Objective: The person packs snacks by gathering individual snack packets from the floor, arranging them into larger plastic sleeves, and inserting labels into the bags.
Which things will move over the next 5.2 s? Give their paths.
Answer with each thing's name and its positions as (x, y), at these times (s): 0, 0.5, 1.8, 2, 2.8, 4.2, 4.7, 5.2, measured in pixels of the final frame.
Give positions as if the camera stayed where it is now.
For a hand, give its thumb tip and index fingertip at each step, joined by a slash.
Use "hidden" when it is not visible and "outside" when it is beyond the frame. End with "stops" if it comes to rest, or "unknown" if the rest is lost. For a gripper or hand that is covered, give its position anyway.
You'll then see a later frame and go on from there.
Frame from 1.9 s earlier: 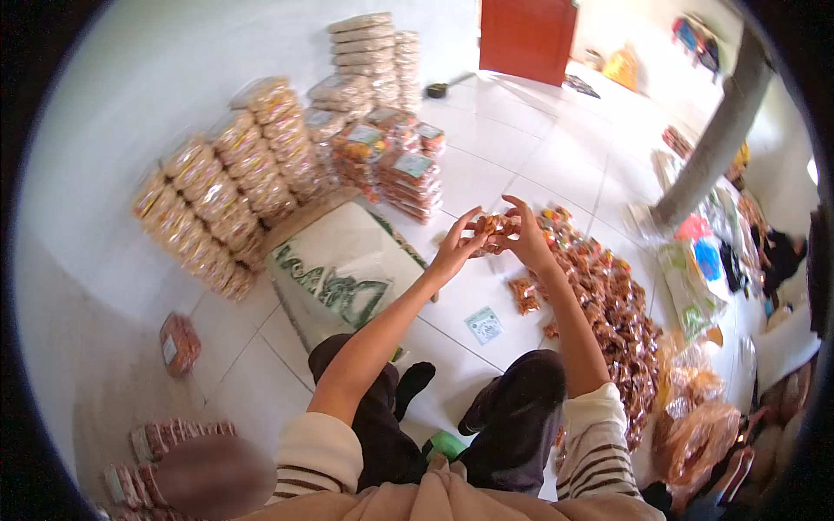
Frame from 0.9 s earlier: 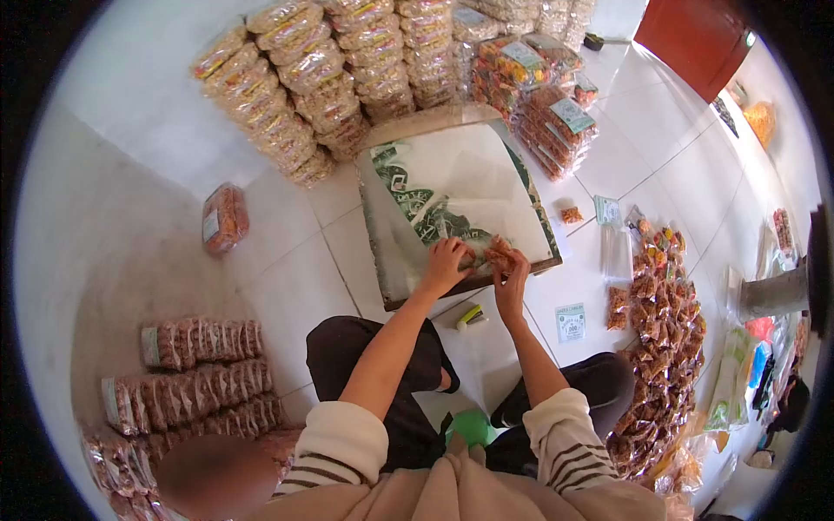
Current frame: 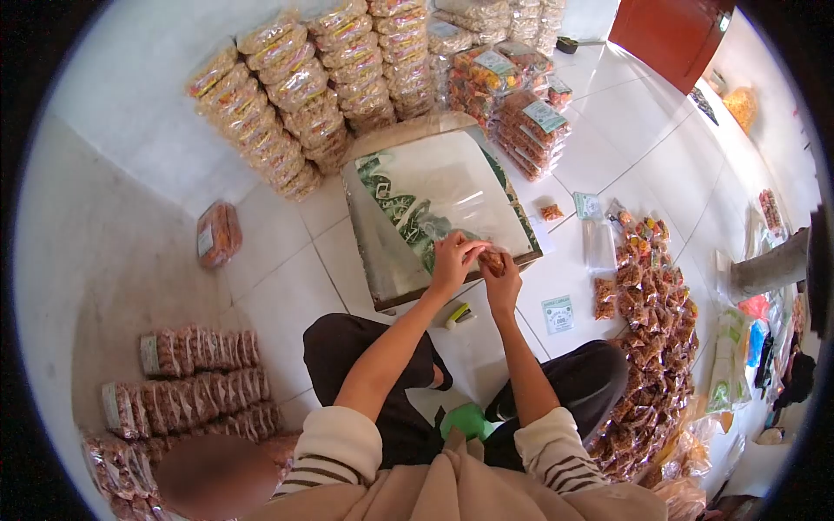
clear plastic sleeve: (463, 208) (471, 210) (465, 226) (462, 230) (483, 224) (453, 247) (456, 244) (464, 235)
bunch of brown snack packets: (493, 262) (483, 243) (479, 218) (472, 216) (478, 209) (444, 211) (447, 212) (463, 190)
left hand: (481, 250)/(485, 244) (478, 236)/(469, 230) (481, 258)/(474, 268) (477, 265)/(476, 271) (490, 230)/(468, 213) (431, 234)/(425, 233) (434, 228)/(432, 219) (438, 232)/(444, 212)
right hand: (482, 264)/(498, 251) (485, 251)/(479, 240) (475, 226)/(492, 202) (471, 222)/(485, 201) (475, 217)/(490, 192) (443, 213)/(451, 201) (447, 225)/(459, 200) (466, 226)/(480, 204)

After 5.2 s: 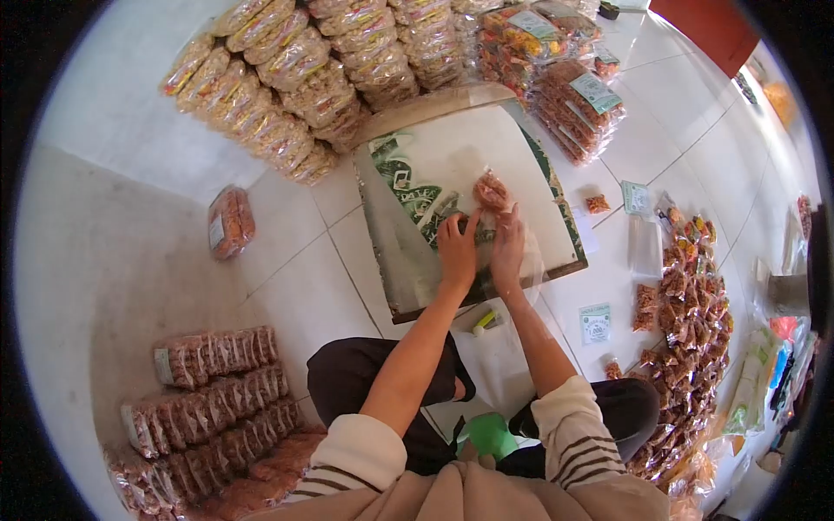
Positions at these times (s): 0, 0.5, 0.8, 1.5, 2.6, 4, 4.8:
clear plastic sleeve: (498, 237) (488, 208) (493, 219) stops
pair of brown snack packets: hidden hidden hidden (636, 373) (722, 312) (584, 319) (559, 359)
left hand: (467, 236)/(475, 212) (474, 210)/(478, 190) (603, 214)/(603, 200) (612, 377)/(629, 365) (710, 319)/(709, 307) (547, 321)/(543, 265) (524, 327)/(520, 322)
right hand: (501, 230)/(519, 203) (561, 348)/(552, 325) (700, 403)/(702, 397) (633, 380)/(645, 370) (729, 347)/(742, 327) (584, 336)/(605, 303) (569, 362)/(566, 353)

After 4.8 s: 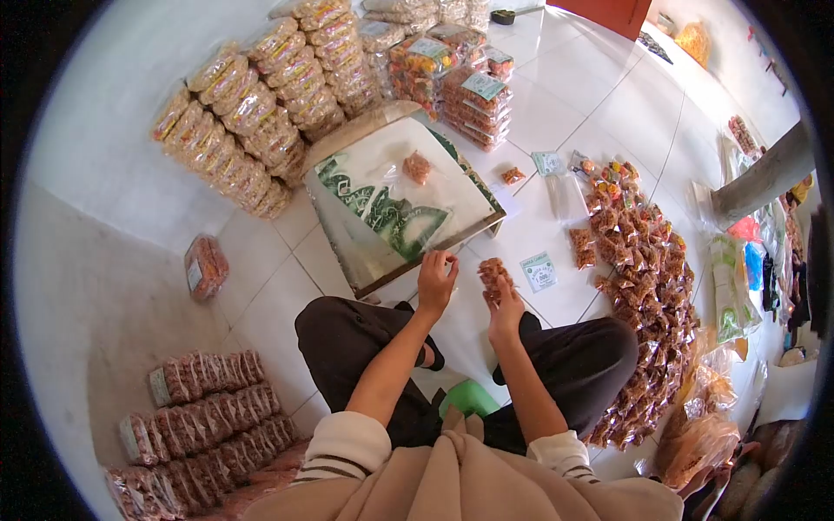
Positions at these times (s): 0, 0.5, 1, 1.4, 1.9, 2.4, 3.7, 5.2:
pair of brown snack packets: (494, 277) (462, 251) (430, 224) (416, 202) (402, 196) (399, 181) stops
small brown snack packet: hidden hidden hidden hidden hidden hidden (601, 279) (461, 288)
left hand: (458, 263)/(453, 259) (446, 262)/(443, 259) (396, 213)/(392, 212) (408, 205)/(393, 204) (409, 212)/(389, 196) (407, 212)/(398, 199) (604, 278)/(597, 274) (448, 287)/(429, 260)
right hand: (502, 276)/(500, 275) (460, 255)/(471, 252) (428, 229)/(439, 221) (412, 208)/(421, 196) (404, 204)/(411, 186) (416, 222)/(414, 199) (603, 292)/(611, 277) (468, 289)/(469, 290)

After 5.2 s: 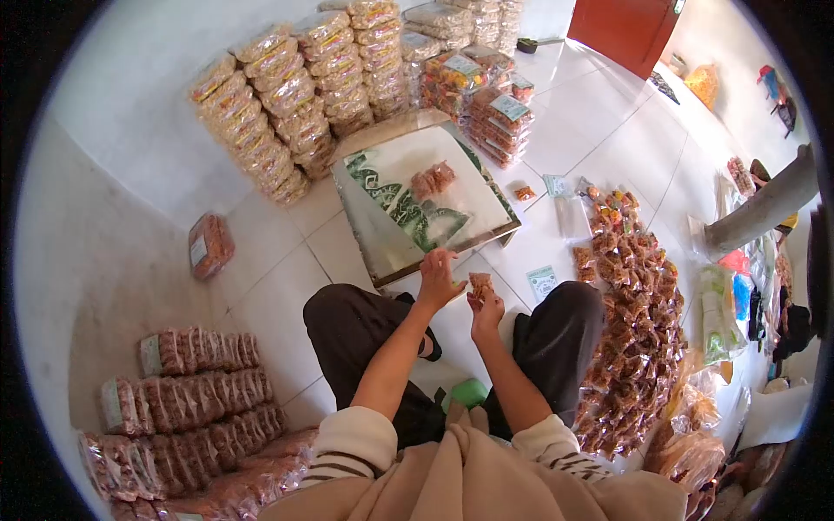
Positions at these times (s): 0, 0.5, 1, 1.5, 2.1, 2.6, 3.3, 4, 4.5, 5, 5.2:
clear plastic sleeve: (440, 211) (445, 214) (446, 214) (446, 214) (442, 220) (441, 216) (456, 219) stops
pair of brown snack packets: (424, 185) (424, 185) (424, 185) (424, 185) (424, 185) (427, 179) (435, 194) (438, 196) (440, 195) stops
small brown snack packet: (480, 285) (450, 219) (427, 174) (419, 161) (417, 168) (413, 161) (423, 174) stops
left hand: (468, 282)/(454, 254) (445, 242)/(441, 235) (420, 180)/(416, 182) (420, 188)/(412, 185) (423, 208)/(413, 191) (418, 208)/(405, 194) (438, 160)/(440, 168) (445, 159)/(444, 168) (452, 161)/(440, 167) (452, 161)/(444, 150) (443, 171)/(444, 157)
right hand: (486, 286)/(486, 288) (455, 239)/(458, 231) (430, 202)/(432, 192) (425, 189)/(421, 181) (426, 196)/(430, 191) (428, 196)/(430, 184) (448, 189)/(459, 180) (446, 190)/(452, 182) (455, 195)/(458, 185) stops

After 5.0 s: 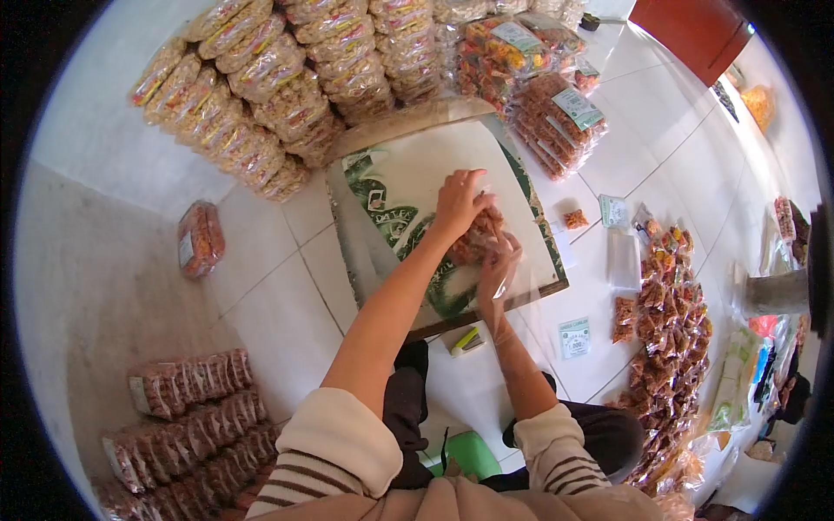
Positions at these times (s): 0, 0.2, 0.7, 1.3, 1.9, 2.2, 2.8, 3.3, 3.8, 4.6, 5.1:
pair of brown snack packets: (476, 237) (474, 231) (474, 231) (474, 231) (480, 233) (475, 234) (472, 218) stops
small brown snack packet: (461, 251) (461, 251) (461, 251) (461, 251) (461, 251) (461, 251) (461, 251) (461, 251) (438, 245) (450, 233) (455, 228)
left hand: (493, 191)/(483, 172) (478, 210)/(482, 187) (473, 234)/(488, 210) (463, 235)/(485, 210) (478, 208)/(475, 178) (494, 189)/(485, 195) (499, 192)/(481, 187) (456, 207)/(428, 190) (461, 246)/(434, 227) (461, 253)/(441, 221) (466, 258)/(450, 224)
right hand: (495, 250)/(501, 228) (493, 249)/(502, 231) (495, 254)/(509, 231) (499, 223)/(496, 215) (498, 236)/(506, 223) (497, 227)/(500, 213) (504, 245)/(508, 230) (487, 263)/(501, 243) (465, 261)/(473, 244) (476, 254)/(482, 233) (475, 237)/(481, 233)

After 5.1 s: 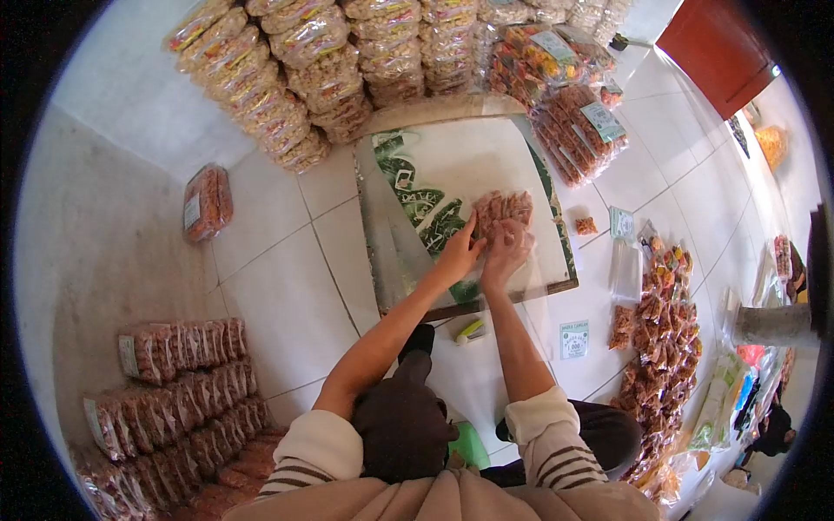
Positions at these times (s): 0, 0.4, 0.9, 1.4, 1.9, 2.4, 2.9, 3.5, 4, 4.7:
clear plastic sleeve: (504, 245) (506, 240) (507, 240) (505, 238) (506, 236) (509, 240) (506, 237) (492, 223) stops
small brown snack packet: (483, 215) (482, 212) (484, 205) (481, 198) stops
small brown snack packet: hidden hidden hidden hidden hidden hidden hidden hidden (648, 392) (628, 369)
left hand: (488, 246)/(475, 212) (485, 216)/(470, 200) (483, 224)/(472, 197) (479, 221)/(474, 217) (503, 176)/(501, 162) (518, 203)/(514, 185) (521, 242)/(535, 211) (688, 357)/(696, 339) (636, 385)/(637, 378) (628, 376)/(634, 368)
right hand: (499, 227)/(505, 223) (489, 237)/(499, 216) (487, 230)/(492, 211) (486, 235)/(484, 220) (500, 231)/(514, 224) (506, 233)/(508, 226) (509, 308)/(508, 285) (679, 374)/(680, 362) (635, 432)/(635, 429) (617, 391)/(631, 383)

